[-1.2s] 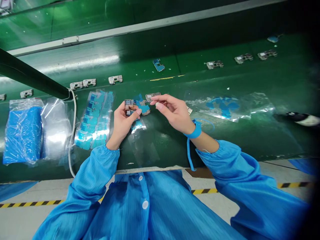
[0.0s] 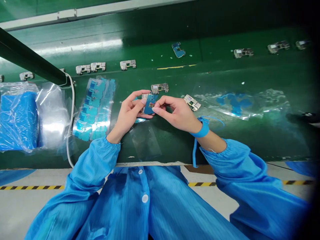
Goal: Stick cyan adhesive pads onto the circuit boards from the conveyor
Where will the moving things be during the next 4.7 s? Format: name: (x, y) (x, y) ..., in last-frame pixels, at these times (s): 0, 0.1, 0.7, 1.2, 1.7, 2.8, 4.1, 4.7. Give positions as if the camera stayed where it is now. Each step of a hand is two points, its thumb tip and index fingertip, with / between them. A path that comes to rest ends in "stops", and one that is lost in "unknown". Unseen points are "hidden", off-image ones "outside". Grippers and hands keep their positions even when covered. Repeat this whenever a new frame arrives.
left hand: (150, 99)/(150, 93) (147, 96)/(150, 94) (148, 96)/(152, 95) (147, 97)/(153, 95) (148, 98)/(153, 95) (145, 96)/(154, 96) (148, 99)/(155, 97) (154, 105)/(154, 94)

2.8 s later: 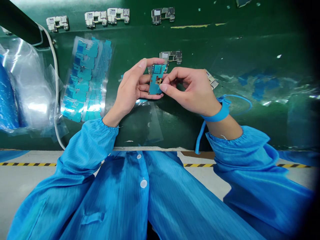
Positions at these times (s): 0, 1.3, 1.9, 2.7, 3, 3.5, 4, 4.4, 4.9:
small circuit board with metal shields: (157, 79) (159, 80) (159, 79) (166, 59) (170, 61) (167, 58) (173, 62) (174, 65) (184, 67)
cyan adhesive pad: (157, 79) (159, 80) (160, 78) (167, 58) (171, 60) (168, 58) (174, 61) (175, 64) (186, 66)
left hand: (153, 60)/(163, 64) (156, 65)/(165, 65) (163, 76)/(163, 63) (156, 87)/(152, 46) (154, 85)/(157, 48) (154, 87)/(155, 49) (158, 91)/(159, 53) (160, 88)/(159, 57) (163, 94)/(166, 62)
right hand: (155, 89)/(165, 89) (155, 89)/(165, 91) (156, 90)/(165, 91) (168, 72)/(164, 81) (167, 73)/(164, 87) (163, 81)/(161, 76) (164, 81)/(166, 83) (165, 78)/(168, 79) (165, 75)/(172, 79)

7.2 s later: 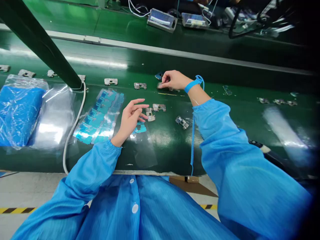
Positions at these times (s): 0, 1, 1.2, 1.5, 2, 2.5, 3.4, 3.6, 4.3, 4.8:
small circuit board with metal shields: (163, 86) (134, 104) (135, 106) (133, 106) (137, 106) (135, 109) (125, 150) (133, 160) (150, 108) (159, 116)
cyan adhesive pad: (141, 129) (141, 129) (141, 129) (141, 129) (141, 129) (133, 134) (132, 132) (132, 132) (163, 106) (162, 110)
left hand: (143, 108)/(144, 101) (135, 100)/(134, 97) (141, 103)/(136, 102) (142, 103)/(136, 97) (143, 108)/(139, 99) (141, 110)/(142, 100) (134, 141)/(139, 127) (137, 159)/(146, 151) (151, 107)/(149, 97) (160, 114)/(153, 113)
right hand: (158, 89)/(163, 85) (143, 129)/(138, 122) (142, 128)/(137, 124) (149, 135)/(141, 137) (140, 134)/(139, 128) (135, 136)/(135, 131) (132, 134)/(134, 128) (132, 133)/(133, 126) (161, 111)/(163, 109) (160, 115)/(160, 117)

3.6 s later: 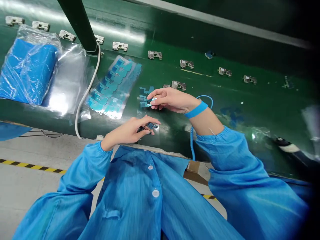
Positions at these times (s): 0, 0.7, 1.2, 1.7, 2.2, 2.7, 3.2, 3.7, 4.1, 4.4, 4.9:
small circuit board with metal shields: (151, 127) (172, 78) (181, 87) (179, 84) (178, 87) stops
cyan adhesive pad: (149, 102) (193, 74) (192, 78) (192, 80) (184, 83) stops
left hand: (150, 133)/(160, 126) (174, 78)/(172, 68) (185, 86)/(174, 87) (179, 82)/(177, 78) (176, 77)/(179, 79) (177, 77)/(177, 79) (178, 78)/(179, 78) (178, 76)/(180, 78) (175, 72)/(181, 78) (176, 72)/(181, 79) (176, 77)/(179, 79)
right hand: (148, 105)/(149, 100) (187, 82)/(187, 82) (184, 87)/(183, 91) (186, 88)/(184, 95) (180, 91)/(179, 98) (177, 92)/(178, 98) (179, 90)/(179, 97) (180, 92)/(179, 97) (179, 93)/(179, 98) stops

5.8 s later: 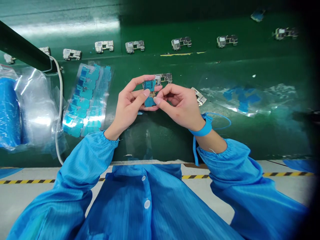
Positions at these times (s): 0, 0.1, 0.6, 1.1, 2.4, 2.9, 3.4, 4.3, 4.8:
small circuit board with metal shields: (150, 93) (150, 92) (155, 84) (149, 95) outside stops
small circuit board with metal shields: (135, 46) (135, 46) (135, 46) (135, 46) (119, 71) (106, 74) (114, 78) (122, 83) (125, 82)
cyan adhesive pad: (150, 93) (150, 92) (151, 87) (147, 97) (202, 18) stops
cyan adhesive pad: (140, 113) (140, 113) (140, 113) (140, 113) (140, 113) (140, 113) (134, 108) (143, 91) (143, 89)
left hand: (153, 89)/(153, 78) (153, 88)/(152, 76) (157, 97)/(147, 71) (155, 90)/(150, 84) (137, 74)/(135, 80) (113, 68)/(111, 75) (122, 72)/(122, 68) (135, 82)/(133, 68) (149, 86)/(139, 68)
right hand: (152, 101)/(158, 103) (153, 100)/(158, 103) (157, 95)/(157, 98) (148, 104)/(155, 107) (122, 63)/(132, 61) (136, 114)/(132, 100) (140, 108)/(141, 108) (143, 97)/(152, 95) (150, 96)/(152, 92)

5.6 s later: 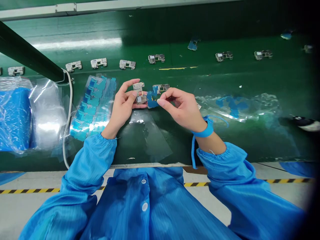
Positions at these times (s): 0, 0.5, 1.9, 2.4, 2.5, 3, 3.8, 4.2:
small circuit board with metal shields: (140, 93) (149, 99) stops
cyan adhesive pad: (153, 97) (147, 100) stops
left hand: (143, 89)/(140, 81) (143, 90)/(152, 85) (145, 91)/(153, 85) (145, 90)/(152, 86) (145, 90)/(152, 86) (145, 89)/(152, 86) (146, 93)/(152, 86) (155, 103)/(152, 84)

